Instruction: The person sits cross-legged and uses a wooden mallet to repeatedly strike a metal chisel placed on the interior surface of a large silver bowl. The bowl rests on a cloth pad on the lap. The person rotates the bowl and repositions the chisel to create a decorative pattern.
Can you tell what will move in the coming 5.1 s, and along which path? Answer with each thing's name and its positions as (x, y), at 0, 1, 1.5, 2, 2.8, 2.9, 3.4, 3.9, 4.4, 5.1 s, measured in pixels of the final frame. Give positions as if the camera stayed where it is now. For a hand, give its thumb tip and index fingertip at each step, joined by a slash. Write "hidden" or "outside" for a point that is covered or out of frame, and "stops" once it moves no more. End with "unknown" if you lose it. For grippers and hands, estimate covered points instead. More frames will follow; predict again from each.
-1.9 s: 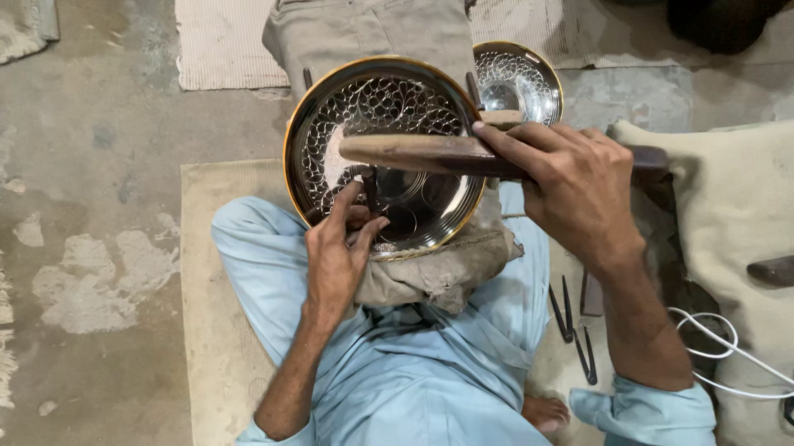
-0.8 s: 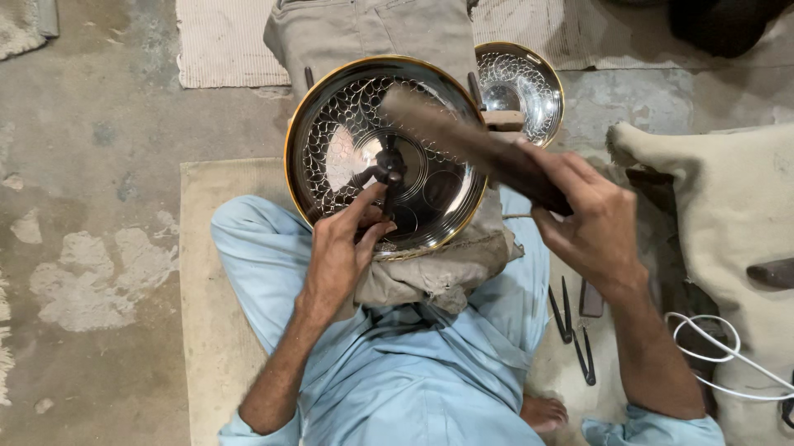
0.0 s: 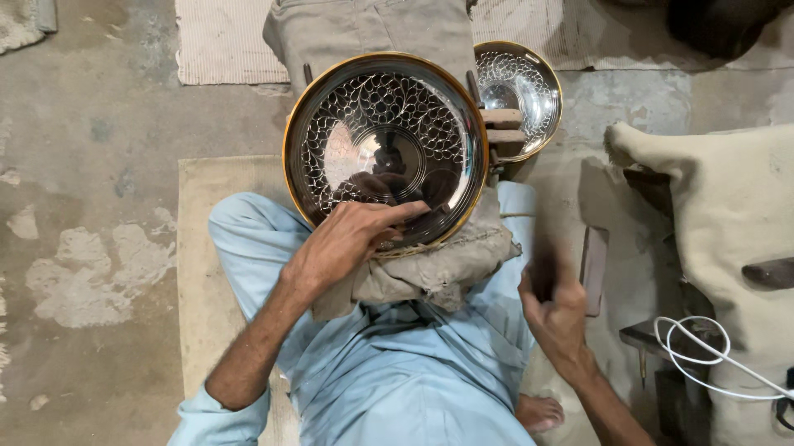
long wooden mallet: (543, 254) (489, 139) (472, 113) (487, 160) (485, 144) (465, 124) (493, 140) (508, 168) (488, 166) (523, 237)
small dark metal chisel: (407, 219) (381, 194) (368, 191) (361, 195) (366, 196) (370, 194) (375, 193) (371, 195) (360, 189) (417, 207)
left hand: (383, 237)/(423, 200) (380, 222)/(377, 179) (375, 219)/(361, 178) (378, 219)/(353, 182) (379, 221)/(357, 179) (379, 223)/(365, 182) (381, 224)/(366, 180) (385, 224)/(360, 182) (371, 212)/(355, 174) (389, 225)/(425, 191)
right hand: (525, 270)/(548, 234) (530, 204)/(521, 143) (514, 167)/(507, 105) (517, 175)/(481, 136) (512, 157)/(486, 120) (513, 164)/(497, 113) (526, 165)/(511, 115) (542, 181)/(496, 146) (534, 196)/(521, 144) (517, 277)/(541, 228)

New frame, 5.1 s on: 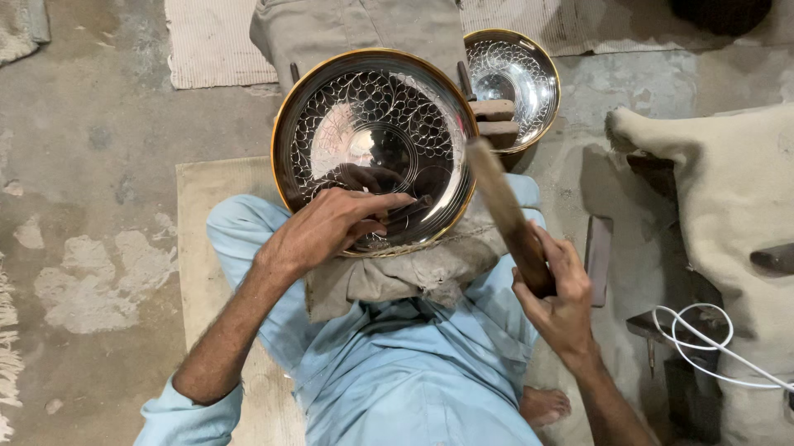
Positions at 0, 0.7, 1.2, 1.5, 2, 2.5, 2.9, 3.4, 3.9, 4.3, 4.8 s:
long wooden mallet: (517, 235) (496, 246) (487, 188) (465, 146) (450, 146) (478, 167) (501, 177) (491, 229) (531, 255) (536, 233) (471, 185)
small dark metal chisel: (406, 209) (399, 219) (371, 197) (357, 193) (341, 200) (368, 197) (380, 204) (392, 210) (343, 169) (358, 178) (320, 193)
left hand: (379, 228)/(413, 192) (360, 234)/(405, 200) (368, 224)/(366, 180) (361, 220)/(347, 181) (357, 223)/(333, 187) (375, 225)/(365, 179) (379, 228)/(384, 184) (379, 232)/(399, 193) (342, 197)/(333, 152) (361, 208)/(350, 159) (340, 208)/(312, 174)
right hand: (513, 276)/(534, 225) (516, 293)/(521, 242) (520, 228)/(507, 177) (512, 178)/(487, 124) (498, 167)/(459, 118) (524, 207)/(499, 147) (518, 235)/(523, 177) (521, 282)/(510, 224) (519, 298)/(544, 248) (513, 282)/(533, 240) (500, 226)/(503, 172)

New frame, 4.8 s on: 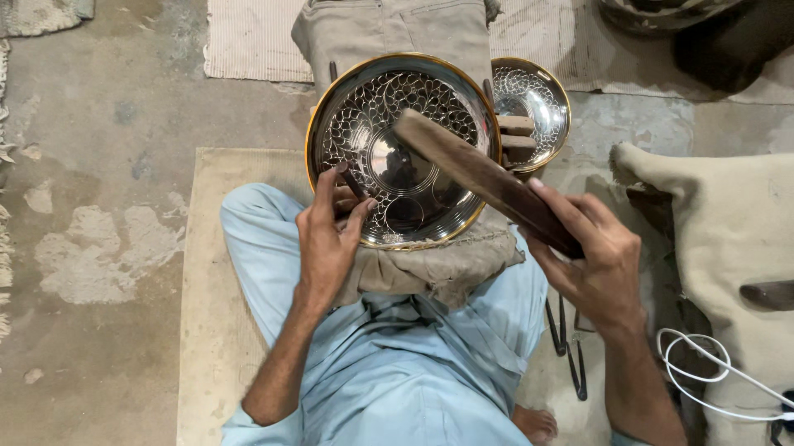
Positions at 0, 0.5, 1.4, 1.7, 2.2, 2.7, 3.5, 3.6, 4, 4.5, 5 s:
long wooden mallet: (502, 192) (465, 142) (471, 134) (434, 113) (487, 138) (535, 157) (607, 195) (617, 218) (598, 218) (627, 161) (607, 155)
small dark metal chisel: (354, 185) (348, 182) (346, 179) (347, 174) (380, 174) (402, 185) (356, 164) (363, 164) (341, 159) (373, 152) (431, 180)
left hand: (370, 201)/(348, 165) (367, 199)/(342, 162) (370, 194)/(337, 162) (371, 191)/(341, 163) (383, 201)/(381, 156) (390, 208)/(411, 164) (369, 188)/(350, 144) (375, 194)/(355, 145) (361, 182)/(324, 135) (389, 186)/(361, 132) (425, 200)/(439, 159)
right hand: (524, 234)/(537, 182) (499, 153)/(458, 120) (486, 126)/(432, 98) (483, 132)/(458, 84) (534, 173)/(521, 120) (554, 196)/(570, 146) (561, 227)/(585, 204) (549, 235)/(571, 221) (539, 247)/(544, 251) (547, 229)/(563, 225) (546, 229)/(573, 232)

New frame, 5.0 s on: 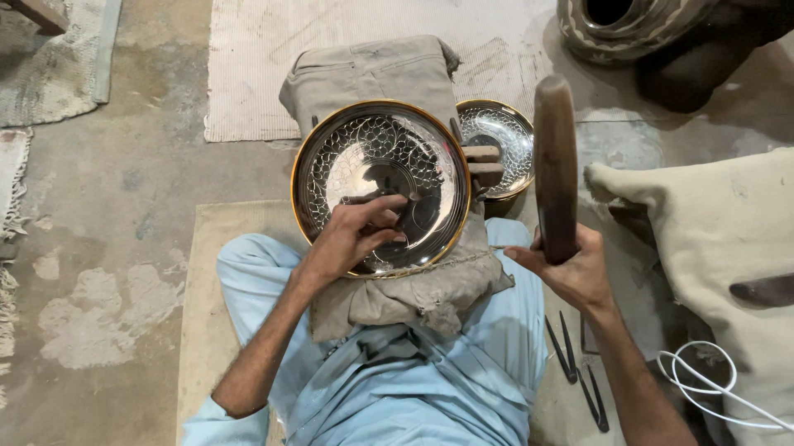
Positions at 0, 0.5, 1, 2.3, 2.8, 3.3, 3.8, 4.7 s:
long wooden mallet: (556, 180) (498, 214) (471, 207) (421, 156) (490, 168) (506, 166) (477, 164) (517, 253)
small dark metal chisel: (399, 216) (418, 229) (409, 219) (371, 209) (401, 217) (290, 190) (305, 178) (417, 224)
left hand: (396, 234)/(405, 196) (403, 247)/(426, 215) (400, 238)/(412, 201) (384, 231)/(364, 197) (392, 238)/(402, 201) (319, 202)/(284, 176) (332, 189)/(297, 167) (402, 242)/(430, 214)
right hand: (512, 252)/(538, 252) (514, 251)/(526, 232) (512, 242)/(515, 218) (493, 189)/(480, 159) (498, 227)/(509, 195) (489, 226)/(500, 209) (460, 226)/(475, 196) (501, 265)/(522, 257)

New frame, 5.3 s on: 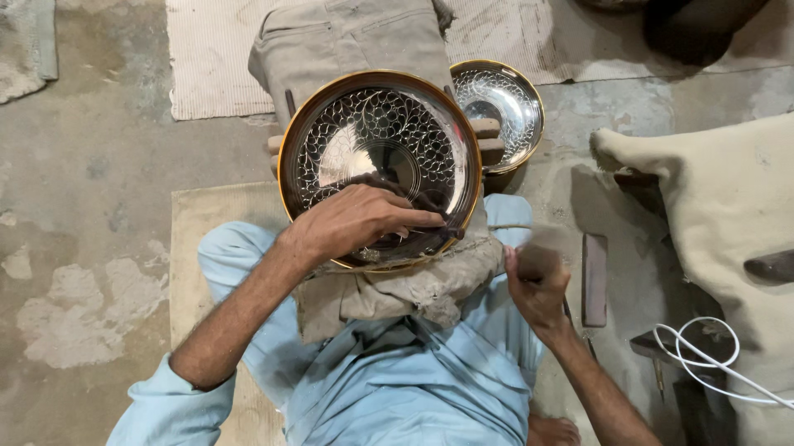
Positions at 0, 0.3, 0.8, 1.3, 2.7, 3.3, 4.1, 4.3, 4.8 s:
long wooden mallet: (538, 260) (491, 232) (495, 203) (477, 174) (420, 94) (450, 130) (478, 134) (433, 116) (461, 96)
small dark metal chisel: (434, 227) (425, 222) (415, 206) (401, 190) (365, 182) (359, 189) (365, 191) (366, 182) (379, 183)
left hand: (396, 226)/(442, 215) (386, 233)/(437, 212) (400, 222)/(427, 189) (391, 217)/(407, 175) (382, 203)/(357, 168) (380, 204)/(348, 182) (382, 205)/(351, 172) (379, 203)/(351, 168) (388, 209)/(368, 172)
right hand: (509, 254)/(513, 253) (503, 255)/(515, 240) (522, 235)/(531, 214) (523, 207)/(515, 165) (493, 145)/(467, 83) (513, 152)/(477, 92) (504, 127)/(451, 101) (498, 145)/(467, 94) (522, 155)/(512, 89)

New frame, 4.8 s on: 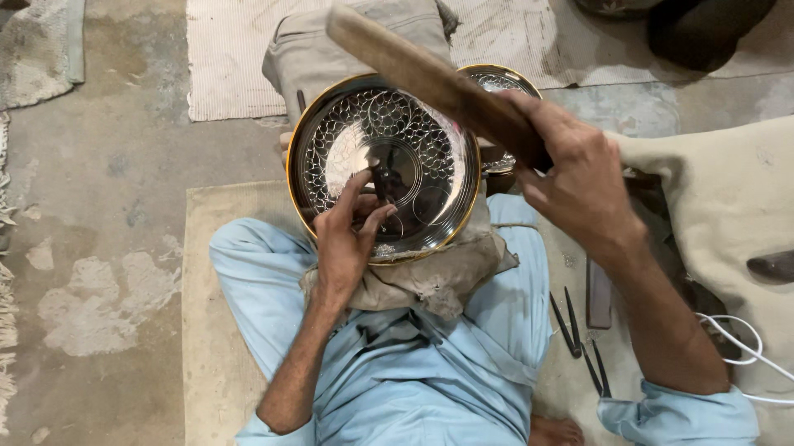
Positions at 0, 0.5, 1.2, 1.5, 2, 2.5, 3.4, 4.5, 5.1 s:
long wooden mallet: (459, 99) (527, 122) (554, 245) (547, 252) (513, 217) (499, 218) (521, 178) (413, 138) (466, 141)
small dark metal chisel: (380, 183) (401, 192) (427, 220) (427, 217) (405, 202) (405, 209) (394, 205) (354, 196) (350, 193)
left hand: (388, 209)/(370, 173) (394, 216)/(398, 173) (405, 237)/(435, 207) (400, 237)/(432, 205) (392, 228)/(406, 185) (388, 234)/(418, 192) (384, 226)/(398, 183) (369, 221)/(346, 185) (367, 216)/(342, 183)
right hand: (518, 156)/(508, 92) (538, 188)/(545, 130) (533, 242)/(552, 221) (524, 252)/(540, 231) (536, 257)/(540, 207) (533, 245)/(527, 210) (513, 220)/(521, 168) (466, 158)/(430, 115) (472, 137)/(437, 114)

